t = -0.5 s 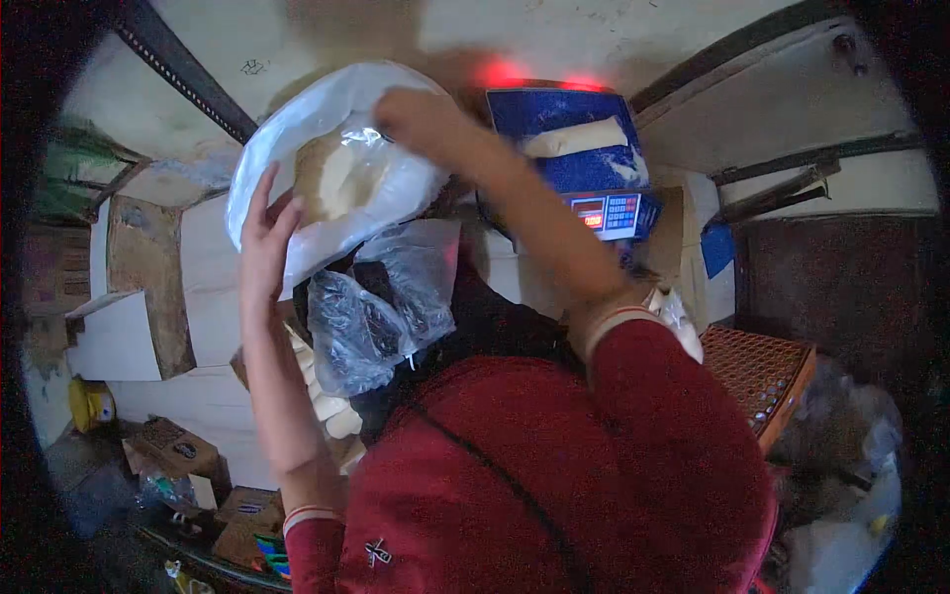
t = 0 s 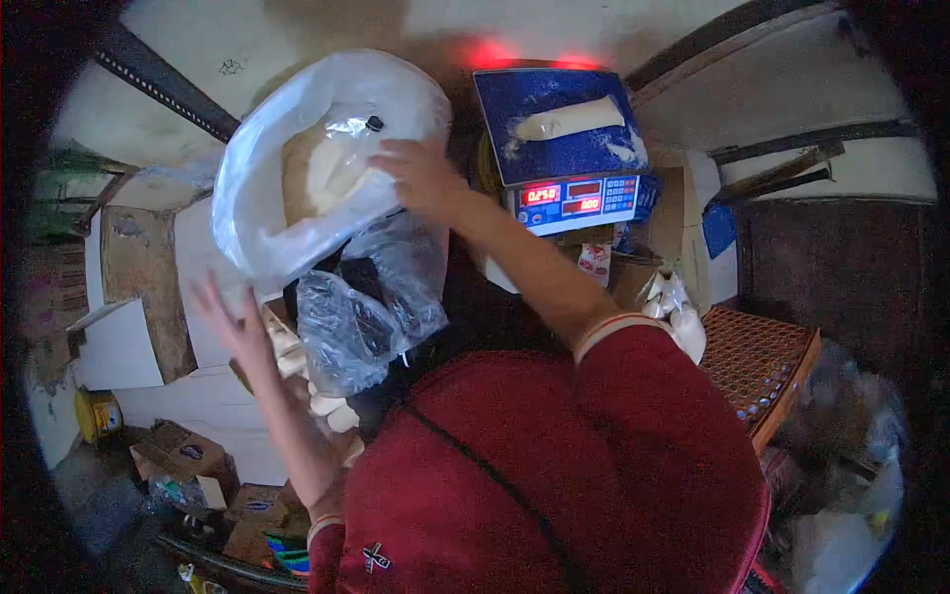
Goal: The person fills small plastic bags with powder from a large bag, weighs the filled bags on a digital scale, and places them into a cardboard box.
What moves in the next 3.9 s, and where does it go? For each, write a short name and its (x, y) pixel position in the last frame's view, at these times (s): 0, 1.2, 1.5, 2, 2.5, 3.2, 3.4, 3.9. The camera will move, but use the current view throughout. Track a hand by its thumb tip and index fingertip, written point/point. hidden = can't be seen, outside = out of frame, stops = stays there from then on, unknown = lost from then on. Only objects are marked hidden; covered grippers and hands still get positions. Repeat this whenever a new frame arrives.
small clear plastic bag filled with powder: (570, 119) (597, 82) (194, 341) (227, 446) (272, 334) (285, 322) stops
left hand: (246, 284)/(211, 268) (187, 389)/(165, 376) (187, 496)/(129, 455) (221, 443)/(215, 436) (263, 333)/(266, 329) (295, 386)/(283, 384) (326, 426)/(314, 426) (358, 395)/(358, 390)
right hand: (393, 188)/(370, 164) (642, 32)/(633, 21) (190, 314)/(174, 319) (215, 434)/(206, 433) (341, 238)/(333, 222) (414, 182)/(403, 147) (439, 200)/(426, 165) (561, 230)/(549, 196)

